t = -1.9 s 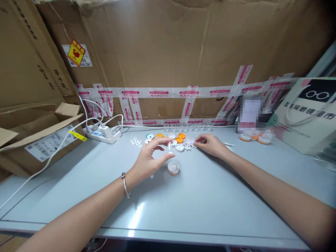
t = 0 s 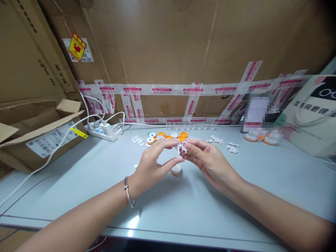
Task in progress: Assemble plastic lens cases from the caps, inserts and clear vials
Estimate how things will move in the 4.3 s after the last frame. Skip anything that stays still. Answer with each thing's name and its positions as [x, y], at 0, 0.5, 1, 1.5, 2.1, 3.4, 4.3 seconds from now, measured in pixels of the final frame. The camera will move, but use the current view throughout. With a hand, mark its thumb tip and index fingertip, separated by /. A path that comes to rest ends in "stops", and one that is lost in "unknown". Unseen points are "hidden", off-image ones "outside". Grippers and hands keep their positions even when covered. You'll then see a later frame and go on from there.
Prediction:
white perforated lens holder insert: [178, 150] [180, 155] [179, 154] [177, 154] [176, 155] [178, 165] [172, 156]
clear round case with orange base: [176, 170] [176, 170] [176, 170] [176, 170] [176, 170] [177, 169] [172, 160]
left hand: [182, 161]/[182, 144] [182, 162]/[187, 149] [181, 160]/[186, 150] [181, 160]/[186, 152] [178, 154]/[179, 154] [178, 166]/[178, 168] [179, 167]/[176, 150]
right hand: [186, 145]/[183, 144] [181, 151]/[183, 148] [182, 151]/[181, 149] [179, 153]/[177, 153] [176, 157]/[173, 157] [176, 173]/[175, 166] [216, 124]/[219, 118]

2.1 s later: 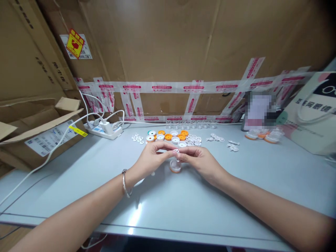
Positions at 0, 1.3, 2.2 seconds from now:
white perforated lens holder insert: [176, 153] [178, 163] [172, 154]
clear round case with orange base: [175, 166] [177, 167] [172, 158]
left hand: [178, 152]/[179, 152] [178, 164]/[178, 166] [179, 165]/[175, 148]
right hand: [176, 155]/[173, 155] [176, 171]/[174, 165] [216, 122]/[219, 116]

